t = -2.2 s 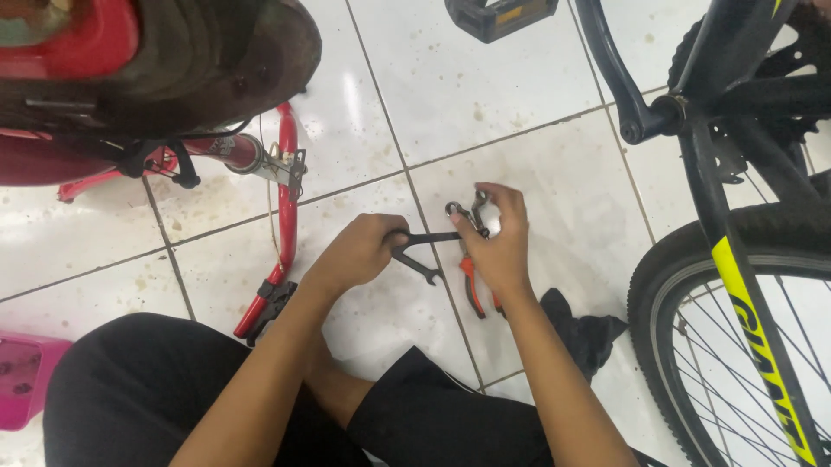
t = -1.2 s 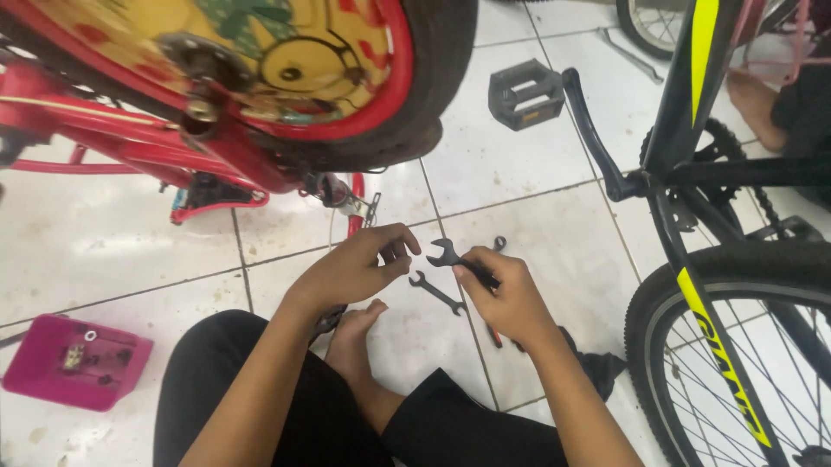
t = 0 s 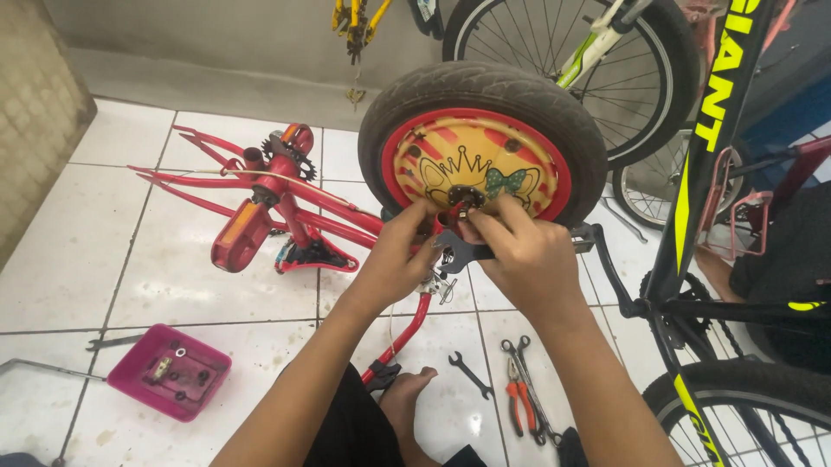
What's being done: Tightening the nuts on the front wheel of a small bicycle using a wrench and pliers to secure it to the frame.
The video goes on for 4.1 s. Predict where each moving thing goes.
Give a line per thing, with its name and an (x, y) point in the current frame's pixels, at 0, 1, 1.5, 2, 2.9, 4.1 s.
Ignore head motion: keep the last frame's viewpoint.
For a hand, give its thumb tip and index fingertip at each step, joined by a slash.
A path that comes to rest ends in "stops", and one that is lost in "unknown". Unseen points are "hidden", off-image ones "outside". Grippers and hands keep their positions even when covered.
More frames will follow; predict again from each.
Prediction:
black open-end wrench: (478, 253) (446, 235) (444, 233) (451, 234) (458, 232) (531, 361)
left hand: (446, 240)/(450, 219) (460, 221)/(455, 220) (461, 224)/(450, 229) (459, 222)/(449, 239) (458, 225)/(447, 207) (538, 356)/(529, 361)
right hand: (476, 221)/(472, 216) (462, 215)/(479, 224) (465, 225)/(484, 220) (458, 216)/(474, 232) (453, 221)/(470, 231) (533, 366)/(534, 366)

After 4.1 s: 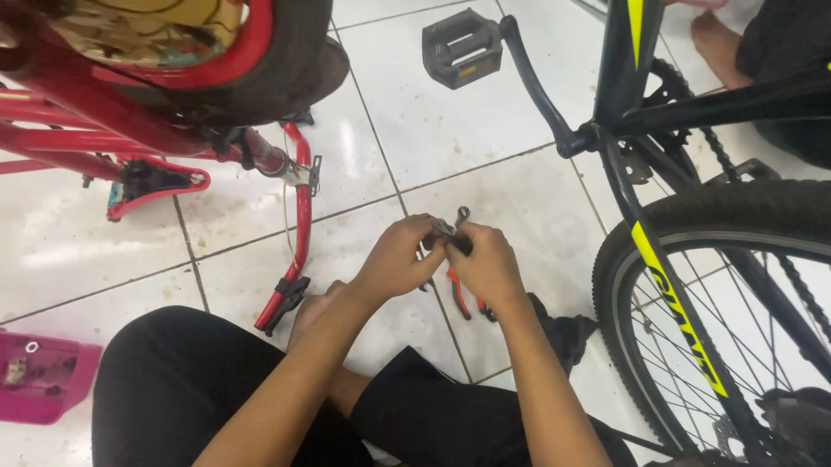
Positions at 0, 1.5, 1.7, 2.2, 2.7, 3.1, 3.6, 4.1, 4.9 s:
black open-end wrench: (457, 241) hidden hidden (430, 282) (430, 282) hidden hidden hidden hidden
flat grey metal spanner: outside outside outside outside outside outside outside (25, 334) outside
pink plastic parts tray: (36, 376) (36, 376) (36, 376) (36, 376) (36, 376) (10, 397) (16, 437) outside outside
left hand: (443, 241)/(437, 248) (400, 254)/(399, 252) (369, 256)/(370, 251) (153, 310)/(168, 294) outside outside outside outside outside
right hand: (449, 250)/(453, 249) (409, 262)/(412, 258) (382, 264)/(384, 260) (192, 302)/(192, 295) outside outside outside (12, 345)/(7, 339) outside

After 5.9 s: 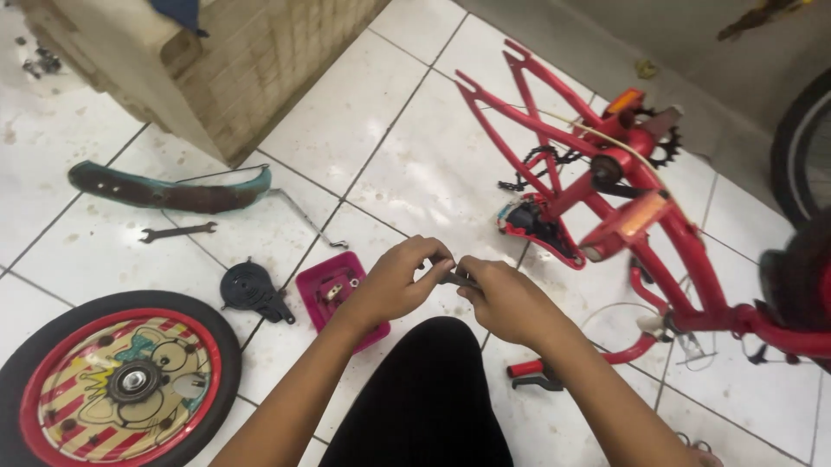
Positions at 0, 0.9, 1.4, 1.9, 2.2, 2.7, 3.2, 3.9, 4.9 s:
flat grey metal spanner: (454, 278) outside outside outside outside outside outside outside outside
left hand: (448, 263)/(448, 269) outside outside outside outside outside outside outside outside
right hand: (469, 290)/(461, 280) outside outside outside outside outside outside outside outside

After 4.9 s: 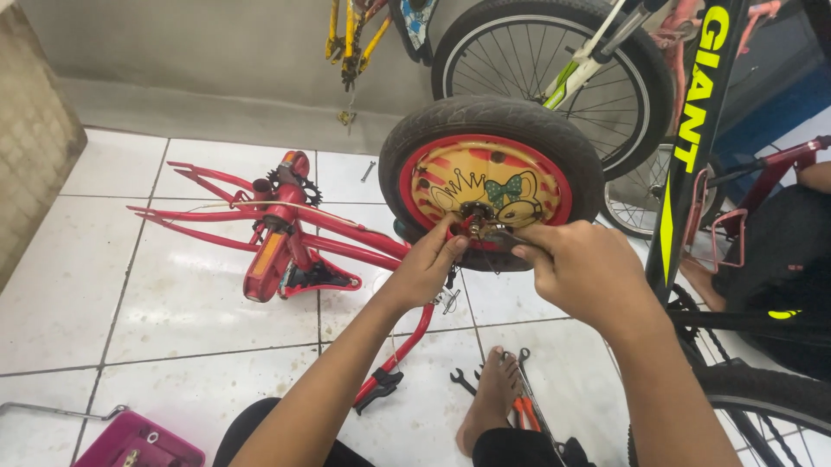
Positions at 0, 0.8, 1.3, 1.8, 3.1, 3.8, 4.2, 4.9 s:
flat grey metal spanner: (508, 239) (487, 230) stops
right hand: (528, 247)/(530, 244) (504, 237)/(511, 232) (513, 231)/(513, 234) (493, 241)/(493, 241) (506, 233)/(512, 236) (514, 231)/(510, 226) (516, 229)/(516, 234) (496, 241)/(495, 244)

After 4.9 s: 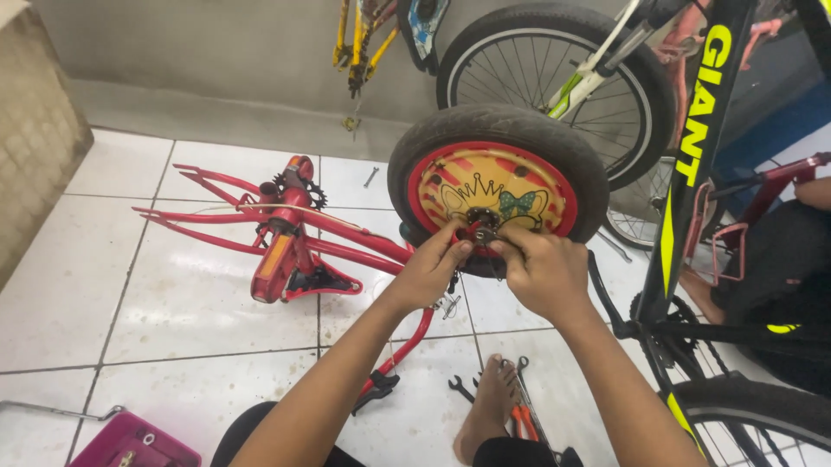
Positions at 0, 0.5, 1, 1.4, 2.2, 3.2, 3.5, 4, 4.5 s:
right hand: (501, 245)/(501, 248) (522, 236)/(527, 228) (515, 231)/(518, 228) (518, 235)/(517, 229) (504, 233)/(519, 230) (480, 239)/(511, 241) (476, 240)/(505, 246) (509, 232)/(514, 227) (511, 232)/(514, 223)

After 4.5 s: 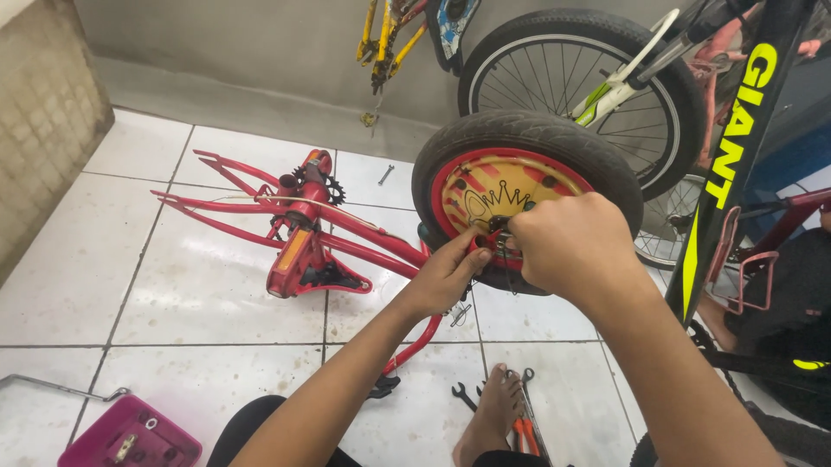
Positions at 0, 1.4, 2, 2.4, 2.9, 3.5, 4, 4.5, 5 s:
flat grey metal spanner: (506, 241) (503, 244) (504, 245) (507, 240) (506, 244) (507, 242) (512, 247) (526, 283) (501, 272)
right hand: (534, 247)/(537, 237) (532, 243)/(549, 243) (507, 252)/(539, 235) (517, 246)/(543, 238) (518, 250)/(537, 232) (502, 246)/(539, 239) (507, 257)/(537, 249) (531, 304)/(529, 282) (502, 271)/(493, 280)

